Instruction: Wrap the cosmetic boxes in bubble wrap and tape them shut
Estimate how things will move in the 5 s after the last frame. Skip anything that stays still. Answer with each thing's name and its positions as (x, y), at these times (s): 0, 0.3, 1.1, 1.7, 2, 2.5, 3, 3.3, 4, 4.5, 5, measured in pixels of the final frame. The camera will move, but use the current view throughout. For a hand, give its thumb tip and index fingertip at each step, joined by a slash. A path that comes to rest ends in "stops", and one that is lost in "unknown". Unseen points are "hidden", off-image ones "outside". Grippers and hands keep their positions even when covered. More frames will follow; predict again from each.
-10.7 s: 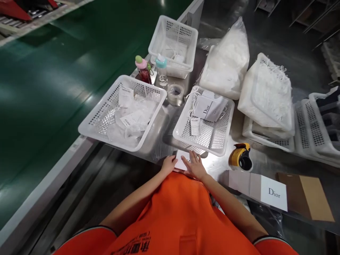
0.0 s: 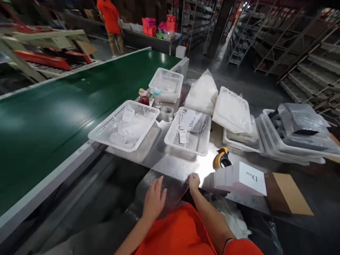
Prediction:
small white Dior box with black lining: (245, 180) (245, 180) (243, 177) (173, 165) (173, 165) (172, 166) (172, 167) (172, 166) (171, 166) (184, 167) (182, 166)
white Dior box lid: (252, 178) (252, 178) (248, 175) (174, 163) (174, 162) (172, 163) (172, 164) (172, 164) (172, 164) (185, 166) (183, 163)
length of clear bubble wrap: (167, 181) (174, 173) (175, 169) (163, 162) (163, 162) (163, 162) (163, 162) (163, 162) (164, 162) (167, 168) (167, 169)
left hand: (160, 190)/(162, 178) (168, 191)/(174, 177) (166, 181)/(171, 170) (163, 179)/(166, 171) (161, 175)/(165, 168) (160, 176)/(164, 165) (161, 176)/(164, 166) (161, 175)/(164, 166) (161, 167)/(161, 159) (158, 167)/(159, 168) unknown

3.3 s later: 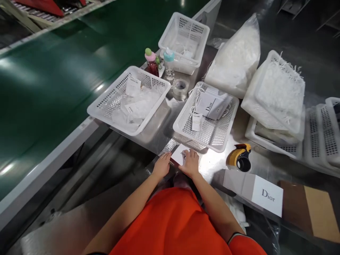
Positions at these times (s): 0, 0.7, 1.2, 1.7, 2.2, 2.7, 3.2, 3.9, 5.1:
small white Dior box with black lining: (180, 157) (179, 156) (193, 160) (192, 159) (192, 161) (191, 162) (192, 161) (190, 163) (184, 160)
white Dior box lid: (181, 154) (180, 155) (195, 159) (193, 157) (193, 160) (192, 162) (193, 160) (192, 163) (185, 158)
length of clear bubble wrap: (170, 151) (172, 150) (174, 156) stops
left hand: (167, 163)/(171, 154) (168, 155)/(169, 146) (165, 154)/(165, 156) unknown
right hand: (179, 165)/(184, 152) (179, 165)/(183, 152) (187, 158)/(198, 161) (183, 158)/(198, 159) (182, 159)/(199, 161) (184, 162)/(197, 161) (188, 166)/(196, 162) (193, 165)/(196, 162) (185, 169)/(188, 154)

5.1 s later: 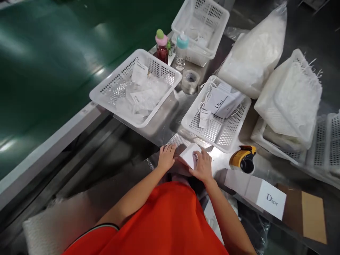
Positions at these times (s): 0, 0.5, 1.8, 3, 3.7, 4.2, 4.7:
small white Dior box with black lining: (189, 157) (182, 153) (192, 145) (188, 149) (191, 152) (190, 153) (188, 153)
white Dior box lid: (191, 155) (183, 152) (193, 144) (188, 148) (191, 151) (190, 151) (188, 151)
left hand: (175, 156)/(176, 144) (171, 157)/(175, 145) (175, 160)/(178, 151) (181, 159)/(185, 153) (182, 164)/(190, 155) (182, 163)/(187, 154) (187, 161)/(185, 158)
right hand: (190, 167)/(194, 152) (182, 163)/(184, 149) (194, 153)/(198, 140) (188, 154)/(190, 145) (208, 157)/(205, 159) (197, 152)/(197, 148) (193, 153)/(193, 151)

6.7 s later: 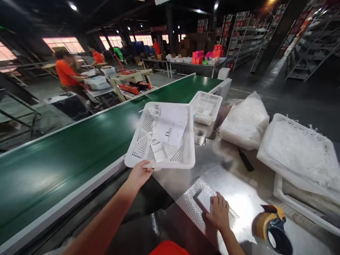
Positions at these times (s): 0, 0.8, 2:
small white Dior box with black lining: (205, 201) (214, 181) (220, 172)
white Dior box lid: (207, 200) (216, 180) (221, 170)
length of clear bubble wrap: (194, 205) (200, 202) (205, 201)
right hand: (210, 213)/(210, 201) (217, 192)/(220, 183) (221, 181)/(224, 171)

